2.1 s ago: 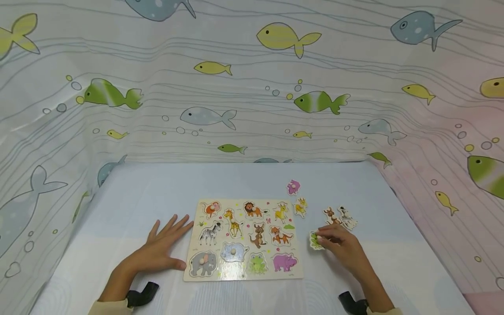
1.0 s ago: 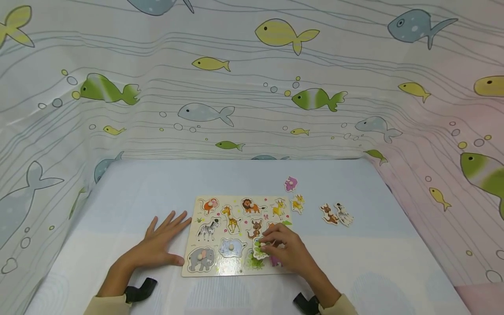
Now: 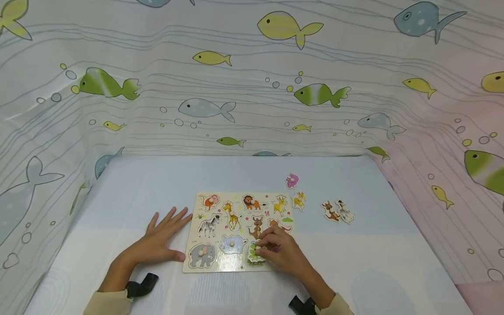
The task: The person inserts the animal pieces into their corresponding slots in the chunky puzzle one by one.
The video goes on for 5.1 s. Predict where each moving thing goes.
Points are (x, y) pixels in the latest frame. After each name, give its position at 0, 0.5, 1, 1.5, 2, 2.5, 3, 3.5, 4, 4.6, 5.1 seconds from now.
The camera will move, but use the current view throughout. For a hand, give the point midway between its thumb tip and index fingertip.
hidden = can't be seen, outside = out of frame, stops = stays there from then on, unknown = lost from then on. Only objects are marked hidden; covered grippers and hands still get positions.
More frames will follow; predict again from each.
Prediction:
right hand: (251, 252) (250, 255) (250, 257) (249, 258) (249, 257) (249, 257) (250, 249) (289, 227) (345, 211) (350, 204) (341, 207)

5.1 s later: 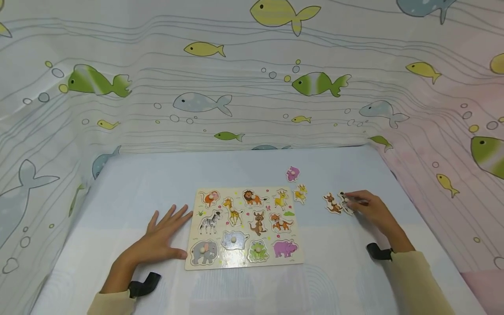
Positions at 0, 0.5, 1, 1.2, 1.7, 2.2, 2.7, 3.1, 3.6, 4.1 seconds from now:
zebra puzzle piece: (346, 205) (346, 204) (349, 201) (342, 201) (308, 203) (274, 207) (253, 210) (233, 218) (222, 220) (211, 223)
right hand: (344, 200) (342, 200) (346, 196) (339, 197) (303, 198) (269, 203) (247, 207) (228, 212) (216, 214) (207, 218)

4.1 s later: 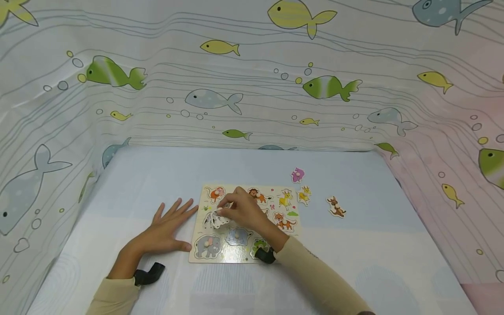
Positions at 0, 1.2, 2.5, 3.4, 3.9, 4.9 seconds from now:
right hand: (213, 213) (209, 215) (208, 215) (267, 187) (331, 190) (335, 203)

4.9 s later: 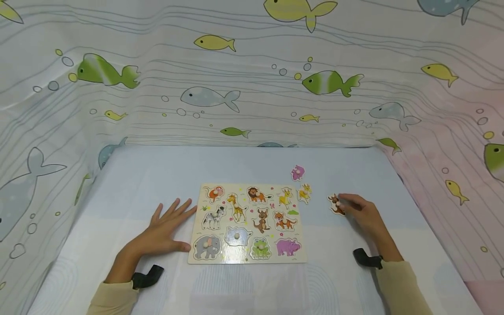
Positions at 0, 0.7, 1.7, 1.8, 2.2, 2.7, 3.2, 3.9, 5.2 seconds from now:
brown kangaroo puzzle piece: (337, 205) (336, 205) (337, 202) (334, 201) (320, 202) (300, 204) (284, 206) (267, 212) (262, 218)
right hand: (336, 201) (332, 204) (335, 199) (332, 199) (318, 199) (295, 203) (279, 205) (263, 209) (256, 217)

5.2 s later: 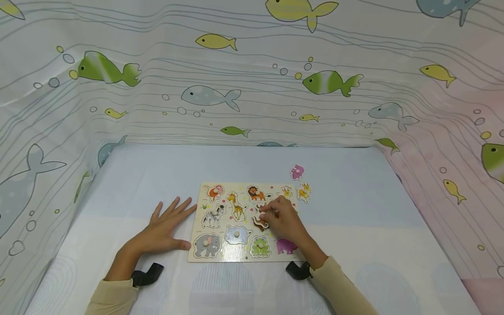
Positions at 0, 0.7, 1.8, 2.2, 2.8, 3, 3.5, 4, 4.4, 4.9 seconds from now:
right hand: (256, 216) (256, 219) (256, 221) (256, 221) (255, 220) (256, 218) (291, 193) (310, 189) stops

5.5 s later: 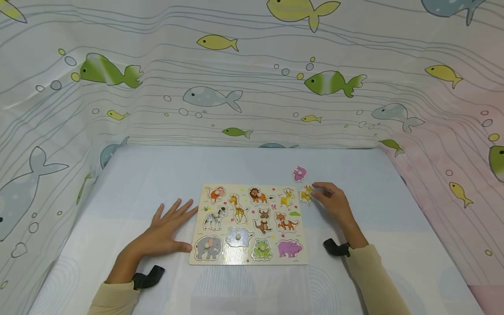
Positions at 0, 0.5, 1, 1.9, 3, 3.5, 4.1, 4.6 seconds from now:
yellow deer puzzle piece: (306, 194) (306, 194) (306, 195) (306, 195) (310, 193) (306, 192) (294, 197) (291, 197)
right hand: (308, 190) (304, 191) (303, 193) (302, 193) (306, 190) (302, 190) (291, 193) (288, 194)

